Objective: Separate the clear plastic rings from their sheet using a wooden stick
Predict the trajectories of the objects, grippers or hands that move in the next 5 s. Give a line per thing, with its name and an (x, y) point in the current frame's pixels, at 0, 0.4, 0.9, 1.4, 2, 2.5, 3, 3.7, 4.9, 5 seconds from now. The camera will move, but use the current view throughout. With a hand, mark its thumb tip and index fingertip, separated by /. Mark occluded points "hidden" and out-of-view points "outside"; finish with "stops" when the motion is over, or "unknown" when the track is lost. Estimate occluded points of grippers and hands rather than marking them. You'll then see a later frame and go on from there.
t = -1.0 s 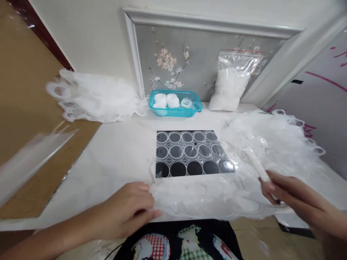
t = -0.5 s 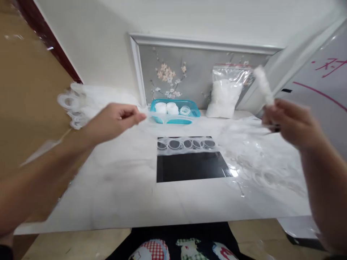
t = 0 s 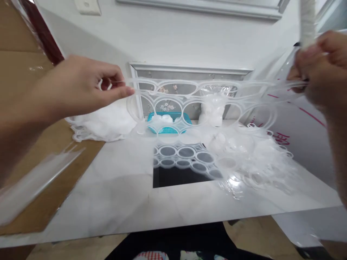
flat pale wooden stick: (307, 32) (211, 85) (197, 126) (162, 148) (161, 148) (152, 173) (176, 144) (160, 163) (162, 168) (160, 168)
sheet of clear plastic rings: (187, 126) (182, 148) (179, 156) stops
left hand: (132, 87)/(116, 91) (151, 117)/(144, 117) (155, 148)/(156, 142) (155, 177)/(156, 170) (156, 177)/(156, 169) (155, 176)/(156, 172) (161, 173)/(161, 167) (164, 179)/(165, 170) stops
right hand: (288, 52)/(273, 70) (214, 93)/(213, 98) (193, 130)/(195, 134) (155, 154)/(156, 155) (157, 157)/(157, 158) (158, 165)/(153, 168) (170, 152)/(170, 153) (167, 161)/(164, 164) (169, 161)/(165, 164) (170, 157)/(165, 159)

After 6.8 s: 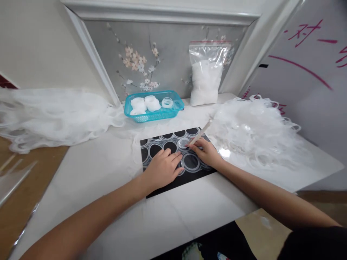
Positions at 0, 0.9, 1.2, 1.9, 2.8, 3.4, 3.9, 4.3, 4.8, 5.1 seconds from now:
flat pale wooden stick: (200, 134) (214, 114) (206, 137) (205, 137) (233, 106) (215, 138) (227, 126) (200, 140) (172, 156) (169, 161)
sheet of clear plastic rings: (172, 148) (175, 146) (174, 145) (172, 145) (174, 147) (175, 152) (175, 150) (173, 155) stops
left hand: (183, 166)/(182, 156) (187, 165)/(183, 159) (199, 159)/(196, 149) (198, 160)/(196, 150) (199, 163)/(201, 154) (136, 187)/(135, 189) (140, 182)/(137, 187) (151, 199)/(151, 195) (151, 205)/(154, 196) (152, 206)/(155, 196)
right hand: (190, 145)/(189, 147) (205, 121)/(202, 122) (203, 140)/(201, 142) (201, 141)/(199, 143) (220, 117)/(222, 121) (207, 148)/(207, 152) (216, 139)/(221, 146) (189, 153)/(192, 152) (152, 171)/(153, 172) (153, 179)/(153, 181)

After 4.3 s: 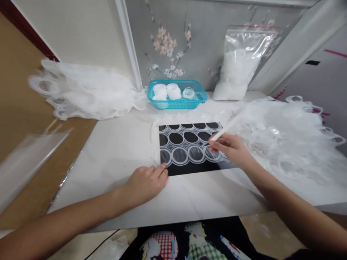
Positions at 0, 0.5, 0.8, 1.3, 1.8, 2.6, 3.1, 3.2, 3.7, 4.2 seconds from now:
flat pale wooden stick: (222, 131) (190, 142) (186, 146) (186, 177) (206, 152) (203, 147) (221, 151) (221, 150) (221, 175) (244, 146)
left hand: (164, 176)/(164, 172) (163, 181)/(166, 174) (164, 182)/(167, 174) (169, 184)/(168, 176) (181, 186)/(179, 170) (183, 195)/(181, 171) (203, 194)/(199, 172) (203, 193)/(199, 171) (206, 195)/(199, 170) (211, 193)/(202, 174)
right hand: (209, 141)/(210, 142) (169, 152)/(168, 153) (168, 159)/(167, 161) (169, 162)/(164, 165) (187, 161)/(185, 162) (194, 136)/(187, 137) (203, 159)/(198, 160) (203, 158)/(197, 159) (201, 167)/(196, 168) (222, 148)/(217, 150)

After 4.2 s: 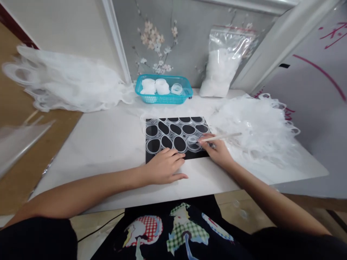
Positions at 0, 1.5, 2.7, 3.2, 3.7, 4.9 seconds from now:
flat pale wooden stick: (219, 137) (231, 138) (233, 141) (233, 145) (225, 157) (229, 148)
left hand: (189, 178)/(183, 163) (212, 173)/(206, 158) (212, 174)/(206, 158) (212, 173)/(205, 158) (213, 174)/(204, 159) (144, 158)/(144, 161)
right hand: (201, 140)/(198, 142) (213, 144)/(208, 144) (214, 146)/(208, 147) (213, 148)/(207, 148) (212, 150)/(205, 148) (213, 142)/(207, 141)

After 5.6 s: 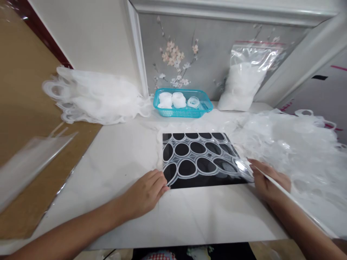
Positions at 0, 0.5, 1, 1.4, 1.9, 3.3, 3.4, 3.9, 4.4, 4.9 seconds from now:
flat pale wooden stick: (287, 195) (293, 200) (282, 188) (242, 149) (186, 145) (187, 145) (187, 146) (191, 165) (232, 118) (224, 135)
left hand: (167, 185)/(164, 192) (166, 188)/(164, 196) (167, 191)/(164, 197) (169, 183)/(169, 170) (173, 188)/(171, 173) (174, 186)/(172, 171) (174, 186)/(172, 171) (176, 188)/(173, 171) (173, 186)/(171, 174) (192, 186)/(187, 172)
right hand: (254, 168)/(248, 161) (257, 168)/(250, 163) (251, 167)/(245, 162) (212, 156)/(207, 157) (173, 159)/(171, 161) (173, 159)/(171, 161) (173, 160)/(171, 162) (176, 166)/(170, 168) (202, 118)/(199, 117) (214, 132)/(207, 136)

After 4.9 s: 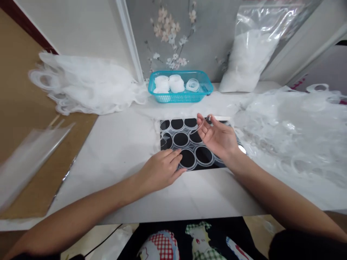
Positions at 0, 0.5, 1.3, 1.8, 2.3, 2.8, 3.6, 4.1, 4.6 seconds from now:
flat pale wooden stick: (220, 118) (197, 125) (197, 112) (238, 116) (215, 127) (213, 135) (267, 115) (223, 128) hidden
left hand: (186, 170)/(182, 158) (183, 167)/(182, 153) (181, 168)/(181, 153) (199, 170)/(194, 149) (201, 168)/(194, 147) (202, 169)/(195, 148) (216, 165)/(208, 143) (216, 165)/(207, 143) (219, 168)/(211, 141)
right hand: (209, 116)/(203, 121) (183, 140)/(182, 140) (194, 113)/(189, 115) (226, 115)/(227, 117) (197, 137)/(196, 138) (196, 142)/(192, 142) (251, 111)/(245, 114) (212, 133)/(208, 135) unknown

